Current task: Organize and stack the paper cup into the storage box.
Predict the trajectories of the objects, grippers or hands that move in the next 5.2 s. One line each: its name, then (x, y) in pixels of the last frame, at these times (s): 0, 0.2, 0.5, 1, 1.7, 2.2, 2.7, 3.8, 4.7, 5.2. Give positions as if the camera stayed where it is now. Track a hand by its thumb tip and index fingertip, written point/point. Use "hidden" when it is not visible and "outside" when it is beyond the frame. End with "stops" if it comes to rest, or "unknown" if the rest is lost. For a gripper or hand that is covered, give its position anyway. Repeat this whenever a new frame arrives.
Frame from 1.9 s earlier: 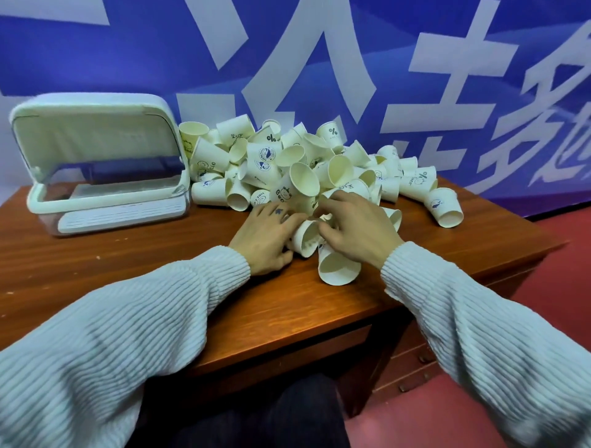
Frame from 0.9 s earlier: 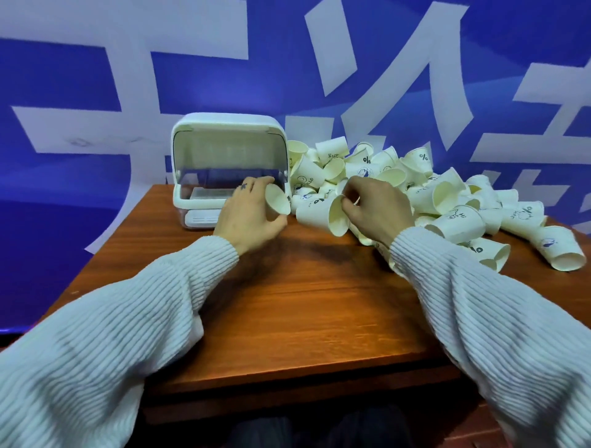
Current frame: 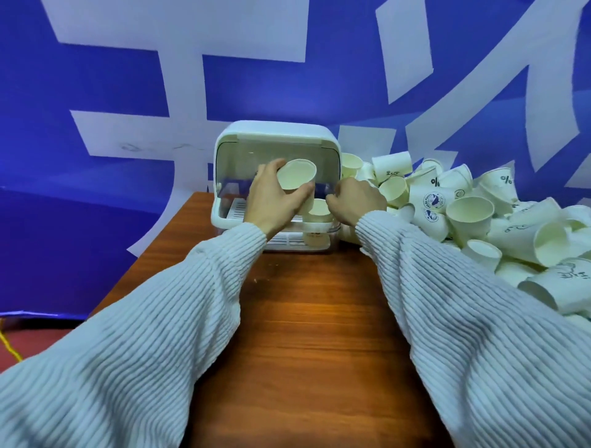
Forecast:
white paper cup with percent sign: (296, 177) (312, 174) (327, 208) (317, 211) (317, 211) (317, 211) (317, 211) hidden hidden hidden
white paper cup with small print: hidden hidden hidden (435, 267) (436, 279) (403, 233) (286, 176) (311, 184) (311, 202) (311, 202)
white paper cup with cartoon drawing: hidden hidden (426, 264) (426, 264) (479, 297) (458, 257) (339, 180) hidden hidden hidden
white paper cup with creased rim: hidden hidden hidden (359, 230) (359, 230) (359, 230) (359, 230) hidden (388, 246) (371, 249)
left hand: (312, 183)/(286, 160) (326, 173)/(298, 154) (340, 209)/(313, 200) (405, 273)/(421, 246) (417, 291)/(438, 245) (415, 259)/(392, 210) (304, 178)/(267, 150) (326, 188)/(315, 175) (370, 264)/(391, 213) (382, 274)/(362, 237)
right hand: (332, 191)/(339, 198) (346, 191)/(351, 197) (390, 197)/(389, 195) (472, 238)/(451, 239) (473, 278)/(470, 273) (483, 235)/(481, 238) (365, 171)/(362, 164) (339, 200)/(342, 200) (383, 259)/(385, 229) (437, 276)/(451, 258)

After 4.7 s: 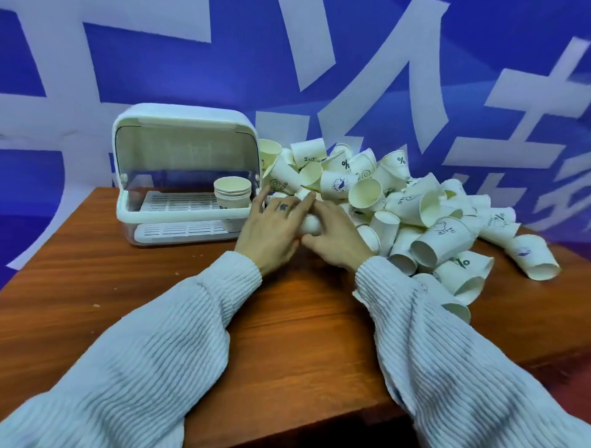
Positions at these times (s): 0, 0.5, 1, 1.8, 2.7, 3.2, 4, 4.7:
white paper cup with creased rim: (309, 224) (296, 230) (260, 212) (196, 189) (227, 148) (242, 183) (239, 182) (237, 182)
white paper cup with faint print: hidden (350, 256) (321, 237) (236, 164) (242, 186) hidden hidden hidden
plain white paper cup: hidden (305, 222) (305, 222) (305, 222) (305, 222) (291, 218) (228, 170) (197, 175)
white paper cup with spiral drawing: hidden hidden hidden hidden (285, 174) (285, 174) (285, 174) (277, 128)
left hand: (293, 242)/(307, 193) (303, 249)/(282, 217) (278, 218)/(232, 187) (208, 190)/(160, 170) (240, 158)/(213, 129) (243, 177)/(227, 171) (249, 164)/(199, 143) (203, 154)/(173, 146)
right hand: (303, 235)/(304, 209) (350, 245)/(360, 229) (333, 231)/(335, 212) (247, 166)/(238, 157) (307, 194)/(312, 177) (286, 226)/(301, 202) (288, 182)/(288, 171) (287, 136)/(288, 133)

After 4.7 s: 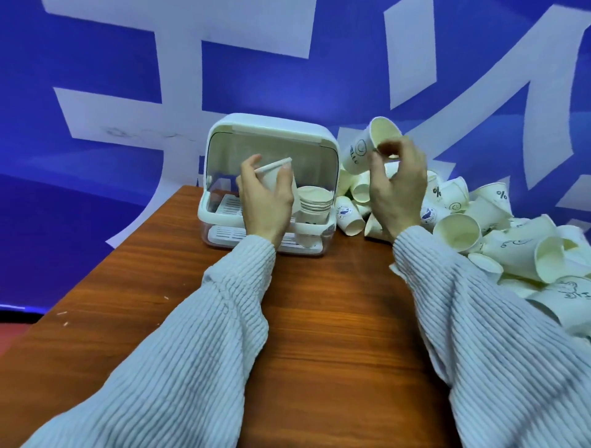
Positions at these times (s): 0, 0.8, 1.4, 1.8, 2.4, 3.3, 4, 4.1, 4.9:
plain white paper cup: (279, 185) (302, 164) (309, 181) (313, 190) (313, 190) (313, 190) (313, 190) (313, 190) hidden
white paper cup with spiral drawing: (369, 145) (323, 192) hidden hidden hidden hidden hidden hidden hidden
white paper cup with blue logo: hidden hidden hidden hidden hidden (520, 315) (280, 144) (274, 145) (292, 153)
white paper cup with Hi dinosaur drawing: (563, 303) (563, 303) (563, 303) (563, 303) (555, 287) (542, 261) (343, 157) (326, 151) (315, 186)
left hand: (287, 165)/(260, 154) (311, 157)/(290, 148) (350, 201)/(331, 174) (419, 251)/(419, 229) (502, 326)/(510, 294) (509, 343)/(524, 273) (298, 148)/(260, 119) (293, 150)/(256, 121) (309, 156)/(274, 138)
right hand: (378, 154)/(380, 151) (342, 213)/(353, 190) (367, 213)/(373, 198) (436, 246)/(442, 226) (528, 269)/(524, 253) (580, 268)/outside (366, 159)/(365, 150) (339, 152)/(335, 146) (306, 215)/(330, 179)

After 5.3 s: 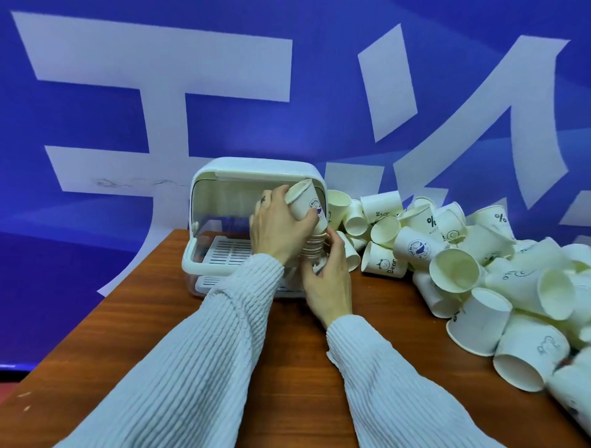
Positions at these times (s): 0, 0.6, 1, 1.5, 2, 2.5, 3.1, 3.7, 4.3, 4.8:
white paper cup with blue logo: (307, 203) (309, 227) (302, 226) (302, 226) hidden hidden hidden hidden hidden hidden
white paper cup with blue whale logo: (417, 247) (417, 247) (417, 247) (417, 248) (361, 210) (254, 199) (286, 170) (294, 199) (301, 223) (301, 223)
white paper cup with snail drawing: (455, 271) (455, 271) (458, 269) (461, 266) (429, 231) (308, 201) (301, 224) hidden hidden hidden
white paper cup with percent sign and NICE text: hidden hidden hidden hidden hidden (470, 283) (470, 283) (470, 283) (470, 283) (477, 323)
left hand: (313, 208)/(288, 186) (308, 222)/(295, 207) (389, 272)/(380, 244) (403, 267)/(406, 255) (351, 209)/(350, 203) (244, 191)/(239, 184) (280, 170)/(278, 163) (330, 237)/(325, 215) (469, 311)/(460, 283) (506, 326)/(480, 279)
right hand: (303, 255)/(327, 226) (310, 253)/(339, 223) (429, 259)/(427, 244) (479, 272)/(479, 255) (467, 242)/(450, 228) (333, 186)/(330, 181) (331, 213)/(336, 204) (369, 243)/(372, 230) (510, 293)/(499, 282) (550, 305)/(549, 303)

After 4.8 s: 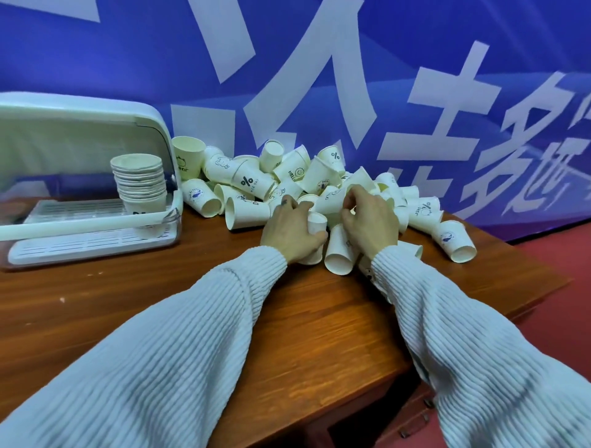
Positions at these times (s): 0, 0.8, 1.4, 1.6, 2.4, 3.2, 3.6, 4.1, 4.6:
white paper cup with percent sign and NICE text: (313, 236) (114, 152) (57, 146) (70, 113) (134, 161) stops
white paper cup with HELLO smiley: (333, 200) (168, 129) (124, 159) (131, 159) hidden hidden hidden hidden hidden
white paper cup with Deer drawing: (248, 213) (248, 213) (248, 213) (248, 213) (248, 213) (221, 206) (202, 225) (214, 228) (125, 194)
white paper cup with round blue logo: (280, 215) (280, 215) (280, 215) (280, 215) (280, 215) (280, 215) (280, 215) (263, 216) (213, 212)
left hand: (324, 231)/(310, 201) (131, 182)/(81, 158) (86, 156)/(5, 122) (99, 125)/(28, 87) (130, 146)/(116, 139) (217, 238)/(228, 197) (221, 218)/(190, 184) (229, 233)/(200, 185) (154, 190)/(80, 156)
right hand: (349, 210)/(347, 208) (192, 133)/(188, 124) (146, 168)/(122, 166) (143, 179)/(120, 167) (137, 208)/(159, 169) (229, 225)/(235, 192) (216, 201)/(206, 207) (252, 219)/(271, 201) (197, 204)/(225, 181)

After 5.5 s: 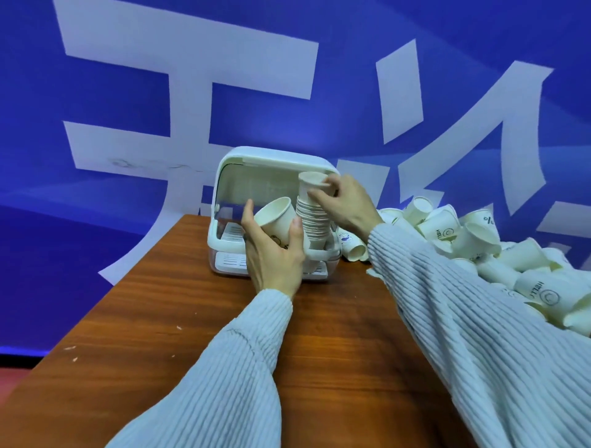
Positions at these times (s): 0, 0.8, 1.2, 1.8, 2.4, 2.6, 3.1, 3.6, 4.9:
white paper cup with Deer drawing: (280, 222) (323, 166) (332, 187) (343, 197) stops
white paper cup with round blue logo: (312, 188) (322, 203) hidden hidden hidden hidden hidden hidden hidden
white paper cup with percent sign and dented rim: (407, 236) (407, 236) (407, 236) (390, 237) (371, 238) (355, 244) (356, 250) (355, 247) (314, 200)
white paper cup with animal outline: hidden (378, 221) (378, 221) (378, 221) (378, 221) (378, 221) (373, 240) (369, 241) (393, 206)
left hand: (298, 219)/(250, 199) (331, 173)/(307, 145) (337, 192)/(318, 179) (347, 227)/(331, 197) (368, 258)/(347, 230) (361, 252)/(335, 226) (368, 265)/(340, 222) (365, 266)/(338, 218) (333, 213)/(288, 177)
right hand: (309, 186)/(320, 198) (299, 214)/(319, 199) (307, 217)/(320, 195) (386, 236)/(400, 213) (378, 250)/(395, 221) (381, 242)/(378, 229) (371, 253)/(386, 225) (366, 255)/(374, 233) (380, 198)/(410, 191)

